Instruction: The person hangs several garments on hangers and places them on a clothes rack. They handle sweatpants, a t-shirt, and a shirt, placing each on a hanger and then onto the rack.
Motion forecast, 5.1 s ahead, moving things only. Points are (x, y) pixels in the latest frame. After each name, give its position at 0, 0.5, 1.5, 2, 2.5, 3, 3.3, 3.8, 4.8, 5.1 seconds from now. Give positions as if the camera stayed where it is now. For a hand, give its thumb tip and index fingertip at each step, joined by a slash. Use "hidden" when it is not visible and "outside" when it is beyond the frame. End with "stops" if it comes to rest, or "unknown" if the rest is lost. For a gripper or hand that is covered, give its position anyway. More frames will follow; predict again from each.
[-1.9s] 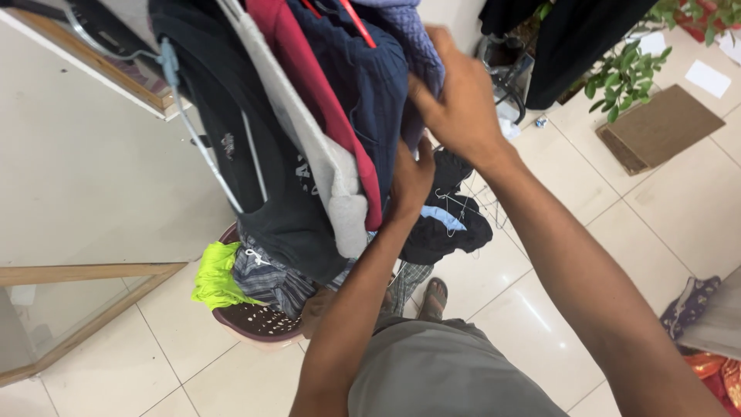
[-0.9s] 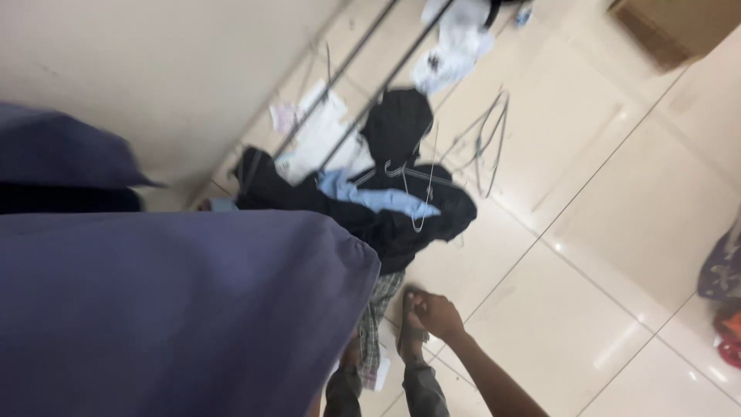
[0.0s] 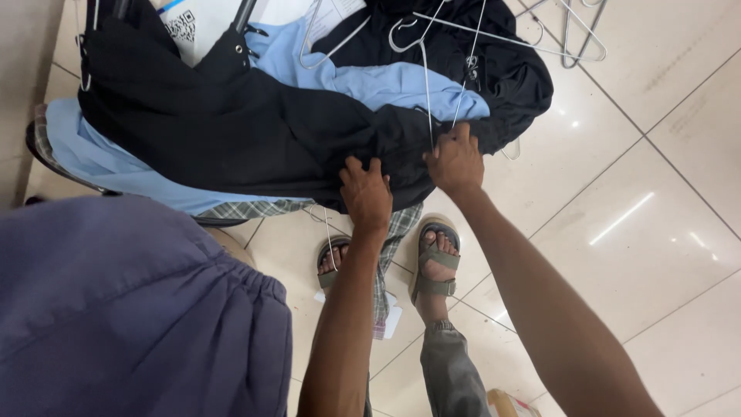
black garment: (272, 133) (257, 118) outside outside hidden hidden hidden hidden hidden hidden
silver wire hanger: (446, 75) (429, 52) (479, 133) (441, 242) (372, 264) (297, 289) (375, 277) (254, 372) (277, 231) (231, 262)
left hand: (385, 176)/(376, 162) (373, 195)/(372, 182) (358, 326)/(320, 285) unknown
right hand: (425, 158)/(439, 152) (436, 121)/(451, 97) outside outside unknown

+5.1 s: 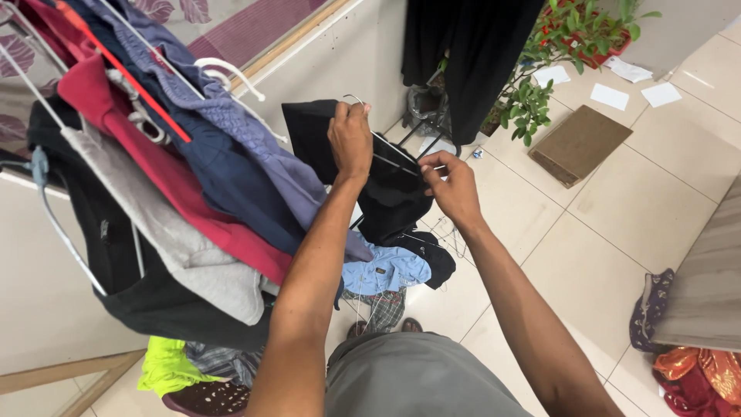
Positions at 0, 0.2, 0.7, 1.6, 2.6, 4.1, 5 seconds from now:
black garment: (382, 185) (379, 177) (380, 182) (384, 191) (364, 204) (354, 207) (361, 181)
silver wire hanger: (382, 148) (378, 144) (382, 146) (386, 148) (363, 150) (356, 174) (356, 164)
left hand: (368, 109)/(366, 107) (365, 108)/(362, 109) (371, 103)/(367, 112) (361, 96)/(361, 113) (336, 88)/(346, 78) (348, 97)/(355, 101) (364, 112)/(369, 120)
right hand: (425, 169)/(420, 166) (435, 169)/(433, 147) (413, 182)/(420, 162) (425, 181)/(433, 176) (388, 173)/(382, 156) (395, 129)/(384, 106) (398, 101)/(390, 96)

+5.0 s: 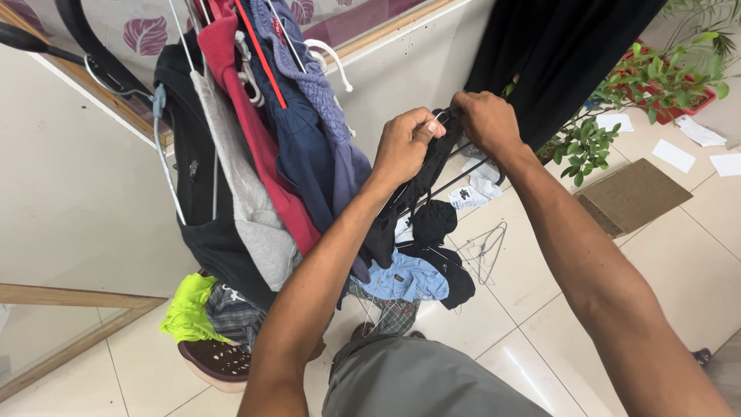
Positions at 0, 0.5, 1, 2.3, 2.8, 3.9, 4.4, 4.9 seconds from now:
black garment: (415, 185) (421, 186) (412, 194) (431, 224) (430, 236) (427, 214) (442, 156) (373, 71)
silver wire hanger: (417, 168) (421, 169) hidden (444, 191) (438, 195) (433, 153) (441, 63) (399, 44)
left hand: (436, 120)/(439, 129) (440, 119)/(444, 127) (426, 109)/(432, 113) (443, 123)/(434, 136) (436, 134)/(427, 145) (424, 94)/(423, 96) (422, 124)/(416, 102) (409, 143)/(394, 123)
right hand: (466, 117)/(460, 111) (452, 125)/(447, 112) (432, 163)/(444, 145) (482, 210)/(481, 228) (434, 203)/(451, 207) (446, 177)/(448, 173) (468, 94)/(471, 92) outside

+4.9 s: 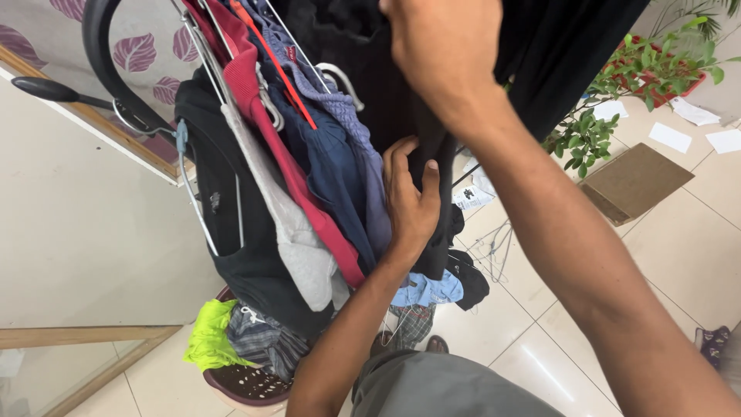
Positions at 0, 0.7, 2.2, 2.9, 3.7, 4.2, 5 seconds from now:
black garment: (388, 87) (375, 114) (357, 89) stops
silver wire hanger: (417, 48) (349, 3) stops
light blue shirt: (426, 290) (426, 290) (426, 290) (426, 290) (426, 290) (405, 215) (405, 218)
white wire hanger: (396, 322) (396, 322) (396, 322) (379, 345) (396, 303) (416, 303) (412, 292)
red wire hanger: hidden hidden (424, 282) (424, 282) (423, 270) (425, 266) (414, 283)
left hand: (434, 159)/(417, 140) (432, 202)/(411, 190) (406, 269)/(399, 274) (402, 278)/(396, 280) (407, 246)/(404, 243) (418, 225)/(418, 218) (423, 239)/(423, 234)
right hand: (387, 9)/(391, 0) (446, 110)/(433, 99) (442, 267)/(441, 268) (411, 287)/(415, 279) (443, 260)/(443, 248) (459, 255)/(456, 253) (451, 258)/(448, 260)

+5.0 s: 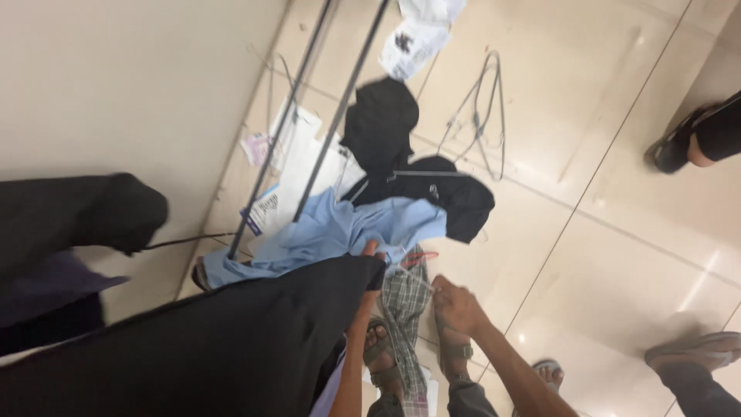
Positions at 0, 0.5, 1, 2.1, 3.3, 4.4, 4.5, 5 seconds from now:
light blue shirt: (336, 235) (369, 252) outside outside outside outside outside outside
white wire hanger: (411, 276) (427, 349) outside hidden hidden hidden hidden hidden
left hand: (381, 257)/(377, 245) (364, 267)/(353, 252) outside unknown
right hand: (436, 294)/(433, 290) (461, 356)/(451, 353) outside unknown

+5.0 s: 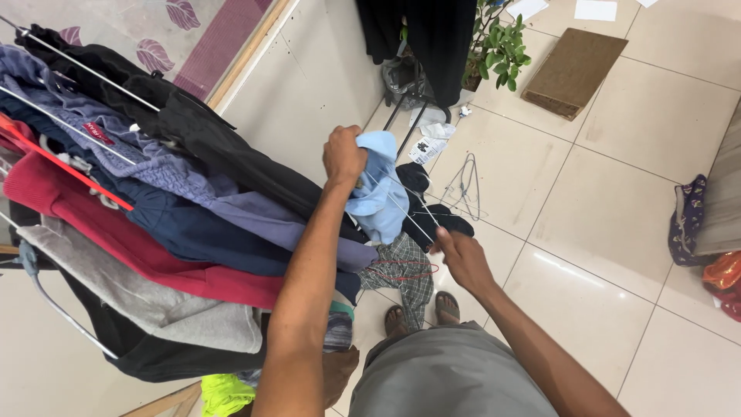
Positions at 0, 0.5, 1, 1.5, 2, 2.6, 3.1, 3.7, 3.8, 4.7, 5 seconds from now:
light blue shirt: (377, 188) (369, 166) (374, 175) (378, 185) (375, 189) (378, 209) (372, 209) (377, 202) (378, 202) (382, 197) (383, 187)
white wire hanger: (411, 208) (389, 144) (378, 151) (366, 140) (367, 160) (359, 161) (359, 160) (359, 165) (359, 165) (373, 153) (375, 154)
left hand: (356, 144)/(359, 133) (373, 135)/(376, 114) (368, 119)/(371, 130) (365, 116)/(371, 126) (338, 124)/(338, 130) (317, 131)/(317, 133) (317, 123)/(316, 124) (327, 129)/(325, 131) (330, 133)/(328, 134) (362, 140)/(362, 140) (363, 138)/(363, 139)
right hand: (440, 226)/(435, 252) (400, 169)/(403, 191) (397, 177)/(399, 189) (394, 211)/(396, 189) (406, 203)/(409, 195) (402, 209)/(410, 198) (404, 201)/(407, 198) (404, 201)/(416, 195) (405, 198)/(416, 193) (415, 168)/(418, 162) (418, 164)/(423, 156)

